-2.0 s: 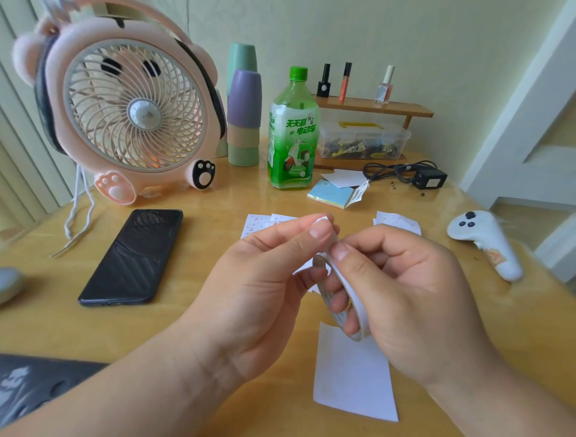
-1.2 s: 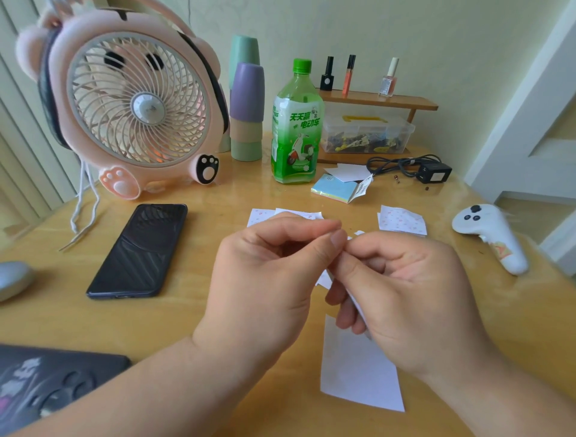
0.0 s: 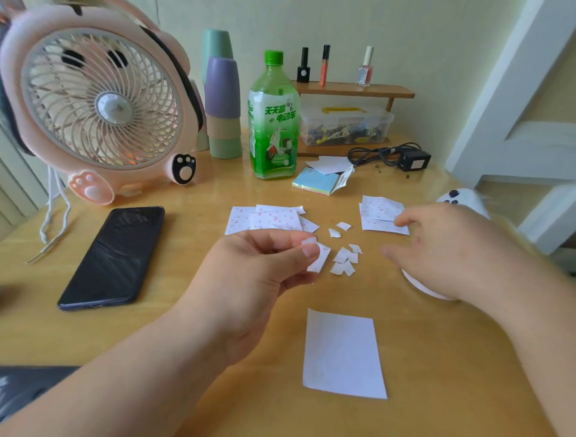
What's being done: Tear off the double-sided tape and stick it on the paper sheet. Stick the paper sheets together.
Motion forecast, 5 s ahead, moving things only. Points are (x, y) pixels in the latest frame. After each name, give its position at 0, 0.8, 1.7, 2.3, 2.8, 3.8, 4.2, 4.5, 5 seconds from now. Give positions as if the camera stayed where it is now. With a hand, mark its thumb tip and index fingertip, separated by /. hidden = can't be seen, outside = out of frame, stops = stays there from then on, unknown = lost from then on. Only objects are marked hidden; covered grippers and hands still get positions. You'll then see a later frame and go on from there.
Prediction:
white double-sided tape roll: (429, 285) (461, 273) stops
square paper sheet with white back and floral front: (343, 353) (343, 353) (343, 353) (344, 355) (352, 324) (353, 237) (360, 238) stops
small piece of double-sided tape: (310, 241) (332, 233) hidden hidden hidden hidden hidden hidden hidden
left hand: (317, 252)/(317, 251) (321, 282)/(342, 236) (325, 267)/(315, 236) (330, 317)/(340, 246) (335, 296)/(320, 240) (305, 250)/(293, 208) (307, 241)/(301, 199) (308, 262)/(332, 205) (322, 250)/(331, 211)
right hand: (376, 244)/(387, 224) (328, 238)/(324, 252) (353, 252)/(370, 264) (352, 257)/(348, 232) (327, 318)/(322, 274) (319, 245)/(319, 236) (338, 240)/(334, 236) (340, 241)/(339, 241) (339, 243)/(345, 255)

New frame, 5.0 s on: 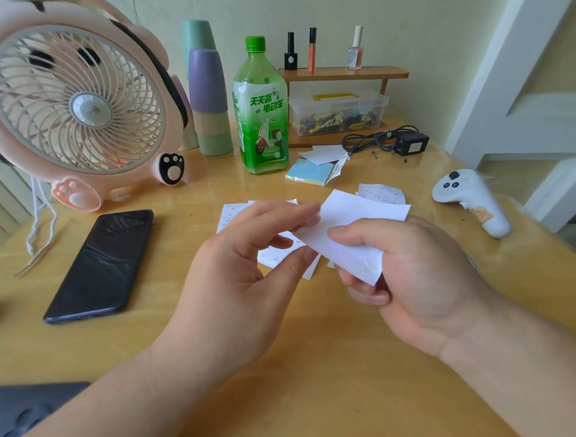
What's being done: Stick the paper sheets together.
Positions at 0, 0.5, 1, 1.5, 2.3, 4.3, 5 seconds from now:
square paper sheet with white back and floral front: (351, 232) (353, 233) (326, 219) (340, 262) (349, 294) hidden (311, 249)
left hand: (311, 246)/(319, 203) (307, 247)/(325, 221) (315, 243)/(312, 247) (324, 277)/(313, 262) (334, 283)/(311, 177) unknown
right hand: (330, 237)/(335, 250) (331, 242)/(335, 258) (359, 178)/(355, 248) (340, 255)/(327, 199) (321, 284)/(326, 280) unknown

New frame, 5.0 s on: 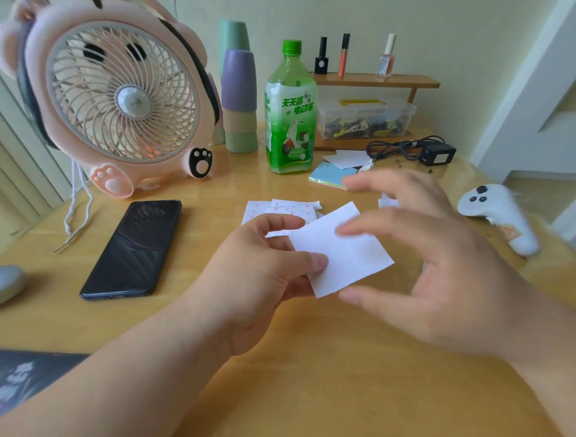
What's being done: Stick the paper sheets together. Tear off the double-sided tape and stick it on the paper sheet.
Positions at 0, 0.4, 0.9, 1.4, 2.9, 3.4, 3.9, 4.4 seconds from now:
square paper sheet with white back and floral front: (340, 250) (337, 253) (344, 246) (338, 241) (344, 303) (359, 323) (352, 322) (347, 326)
left hand: (328, 267)/(307, 226) (331, 264)/(316, 225) (335, 278)/(317, 222) (337, 276)/(322, 219) (316, 287)/(327, 244) (328, 308)/(343, 259) (335, 318)/(351, 273) (344, 275)/(334, 281)
right hand: (343, 293)/(339, 239) (346, 270)/(350, 280) (337, 282)/(353, 278) (338, 278)/(355, 270) (358, 293)/(363, 295) (376, 298)/(371, 292) (395, 244)/(403, 264) (404, 282)/(419, 228)

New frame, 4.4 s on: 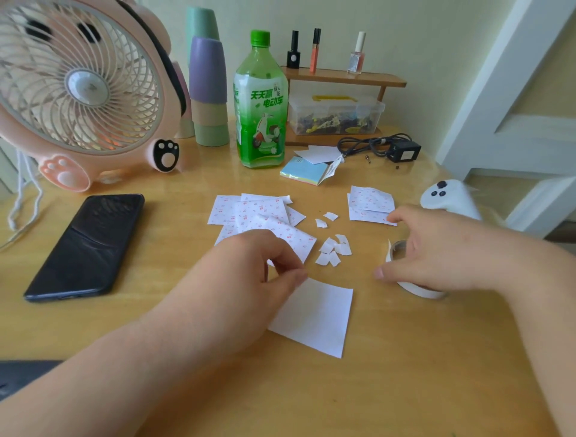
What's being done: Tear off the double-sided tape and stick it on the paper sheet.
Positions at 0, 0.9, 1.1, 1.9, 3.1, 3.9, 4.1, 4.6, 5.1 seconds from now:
white double-sided tape roll: (417, 272) (284, 262) (280, 255) (294, 267) (293, 288) (447, 272) stops
small piece of double-sided tape: hidden hidden hidden hidden (260, 204) (293, 228) (300, 230) (314, 218) (313, 221)
left hand: (308, 268)/(298, 274) (295, 217)/(300, 203) (295, 217)/(292, 204) (298, 213)/(304, 217) (268, 203)/(265, 205) (287, 238)/(300, 229) (292, 259)/(308, 230) (279, 286)/(328, 224) (283, 286)/(325, 224)
right hand: (367, 273)/(383, 221) (299, 273)/(283, 214) (290, 270)/(294, 179) (281, 219)/(281, 247) (292, 243)/(303, 263) (358, 235)/(368, 227) (306, 244)/(313, 257) (312, 224)/(303, 245) (307, 232)/(304, 247)

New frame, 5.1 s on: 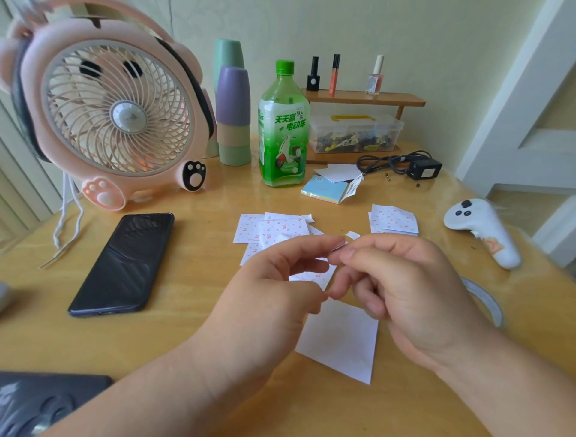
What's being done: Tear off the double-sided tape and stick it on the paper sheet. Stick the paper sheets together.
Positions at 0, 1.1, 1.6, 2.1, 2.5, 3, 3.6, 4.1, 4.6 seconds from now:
square paper sheet with white back and floral front: (340, 340) (346, 338) (344, 337) (341, 336) (342, 307) (349, 277) (377, 289) stops
left hand: (314, 310)/(354, 248) (332, 318)/(338, 276) (334, 323)/(338, 271) (333, 326)/(336, 262) (325, 297)/(326, 250) (325, 287)/(312, 240) (323, 281)/(339, 235) (342, 283)/(356, 246) (344, 279)/(356, 249)
right hand: (335, 255)/(333, 270) (374, 267)/(377, 267) (355, 316)/(355, 285) (348, 329)/(345, 284) (357, 302)/(344, 279) (329, 264)/(326, 257) (358, 275)/(341, 275) (359, 276)/(341, 274) (361, 273)/(332, 266)

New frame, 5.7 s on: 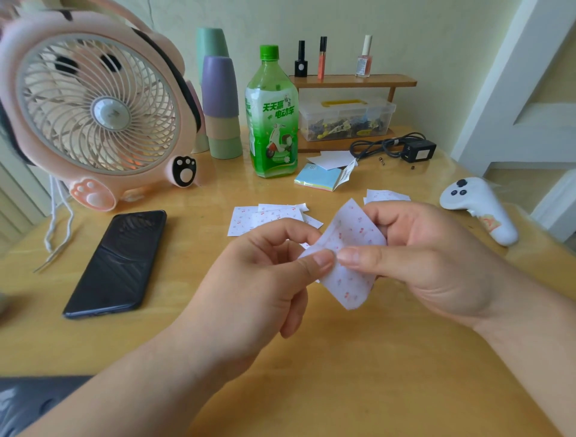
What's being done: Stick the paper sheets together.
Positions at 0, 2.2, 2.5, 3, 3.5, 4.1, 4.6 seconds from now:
square paper sheet with white back and floral front: (347, 254) hidden (313, 233) (319, 276) (346, 261) (352, 294) (344, 322)

